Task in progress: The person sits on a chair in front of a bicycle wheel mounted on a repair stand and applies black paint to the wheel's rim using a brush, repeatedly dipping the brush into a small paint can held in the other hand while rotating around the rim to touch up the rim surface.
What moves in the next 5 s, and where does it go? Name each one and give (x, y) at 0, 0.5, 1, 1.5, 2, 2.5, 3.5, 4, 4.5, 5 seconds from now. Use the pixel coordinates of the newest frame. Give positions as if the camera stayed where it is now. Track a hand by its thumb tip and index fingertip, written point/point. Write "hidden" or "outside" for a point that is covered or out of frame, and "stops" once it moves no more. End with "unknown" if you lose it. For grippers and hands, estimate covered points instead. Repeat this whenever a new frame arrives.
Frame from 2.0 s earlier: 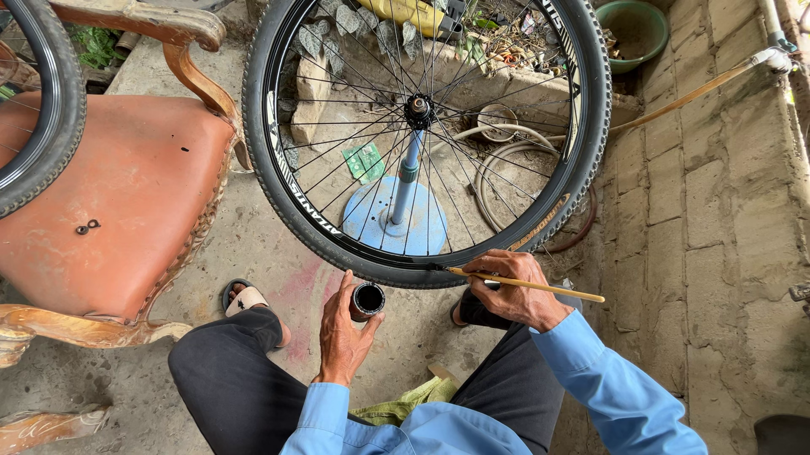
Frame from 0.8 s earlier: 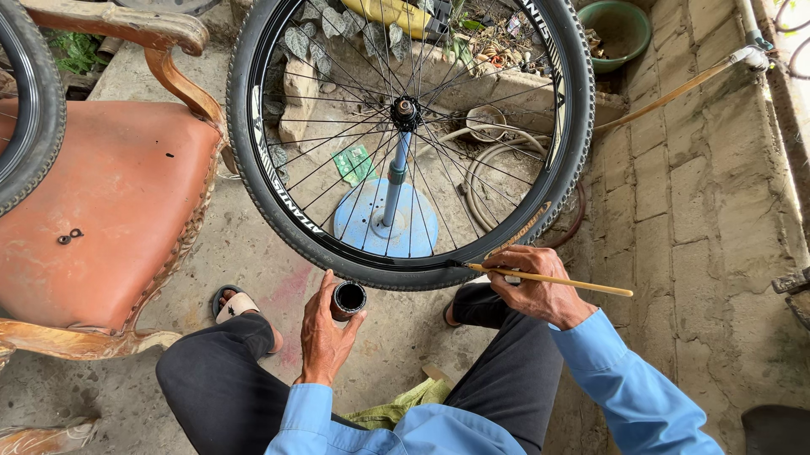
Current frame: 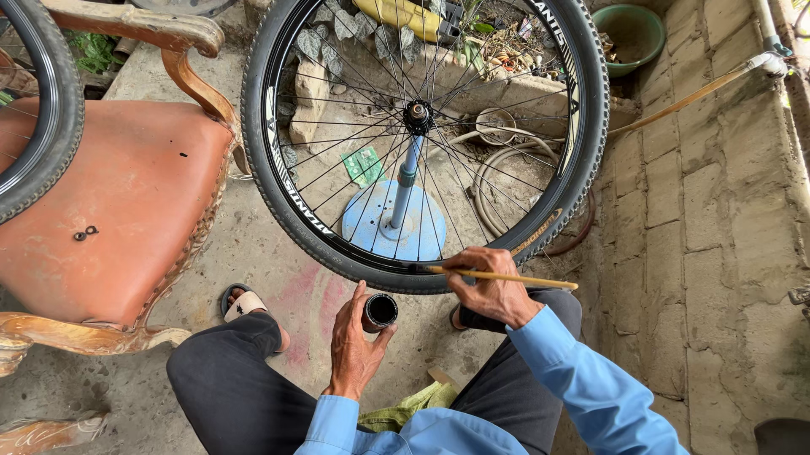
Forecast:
wooden-handled paintbrush: (494, 276) (492, 256) (491, 250) (488, 259) (483, 273) (474, 299) (469, 282) (467, 290) (432, 282) (490, 284)
small can of black paint: (378, 312) (373, 310) (368, 307) (366, 309) (356, 321) (348, 334) (348, 342) (351, 329) (360, 313) (361, 305)
black Atlantis bicycle wheel: (418, 118) (419, 117) (418, 117) (417, 119) (413, 131) (415, 145) (419, 153) (422, 142) (428, 129) (426, 122)
left hand: (397, 328)/(366, 282) (390, 325)/(357, 278) (385, 321)/(354, 276) (381, 324)/(351, 279) (375, 334)/(347, 300) (366, 347)/(338, 316) (364, 355)/(337, 320) (370, 341)/(342, 308) (378, 327)/(347, 289) (381, 316)/(354, 284)
right hand: (448, 273)/(441, 265) (446, 253)/(440, 246) (448, 251)/(442, 248) (444, 261)/(438, 254) (440, 269)/(430, 266) (427, 290)/(419, 285) (414, 272)/(411, 268) (417, 279)/(409, 273) (390, 273)/(385, 264) (445, 276)/(441, 267)

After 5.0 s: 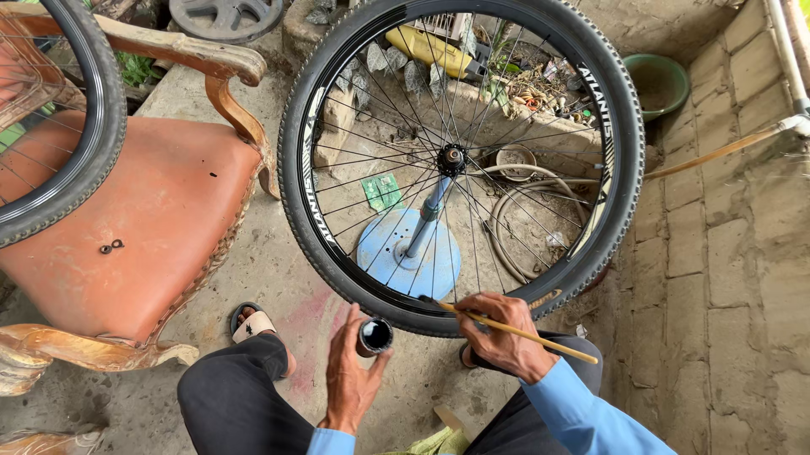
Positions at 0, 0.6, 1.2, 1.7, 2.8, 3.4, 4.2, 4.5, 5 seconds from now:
wooden-handled paintbrush: (509, 329) (505, 348) (473, 350) (469, 351) (478, 300) (491, 303) (489, 297) (472, 296) (458, 306)
small can of black paint: (373, 337) (386, 342) (390, 341) (389, 342) (369, 333) (363, 332) stops
left hand: (393, 351)/(368, 315) (402, 357)/(375, 315) (406, 358)/(380, 316) (404, 359)/(380, 316) (386, 350)/(355, 302) (379, 351)/(349, 306) (376, 348)/(351, 307) (377, 349)/(345, 301) (378, 348)/(346, 301)
right hand: (463, 316)/(458, 306) (453, 345)/(445, 337) (436, 352)/(427, 338) (434, 351)/(426, 339) (432, 293)/(428, 286) (440, 297)/(438, 292) (441, 291)/(438, 287) (427, 288)/(424, 285) (414, 298)/(411, 288)

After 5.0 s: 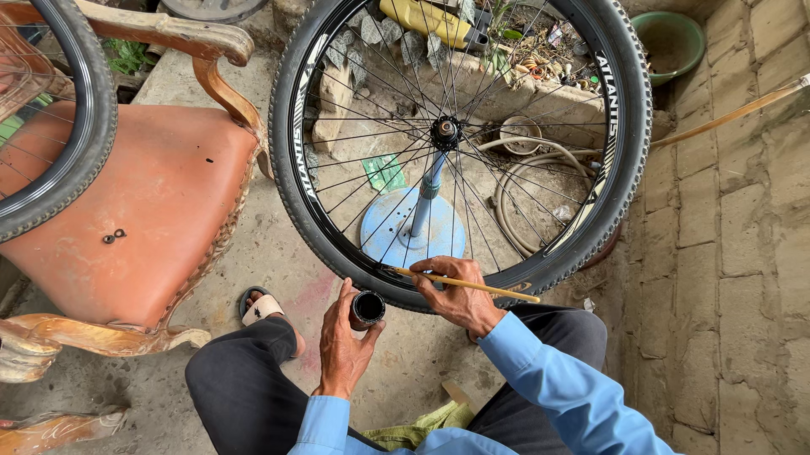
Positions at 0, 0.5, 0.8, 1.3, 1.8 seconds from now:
wooden-handled paintbrush: (461, 283) (483, 296) (466, 292) (496, 305) (472, 289)
right hand: (417, 277)/(413, 267) (438, 289)/(434, 280) (423, 285)/(420, 275) (450, 299)/(445, 287) (429, 282)/(425, 274)

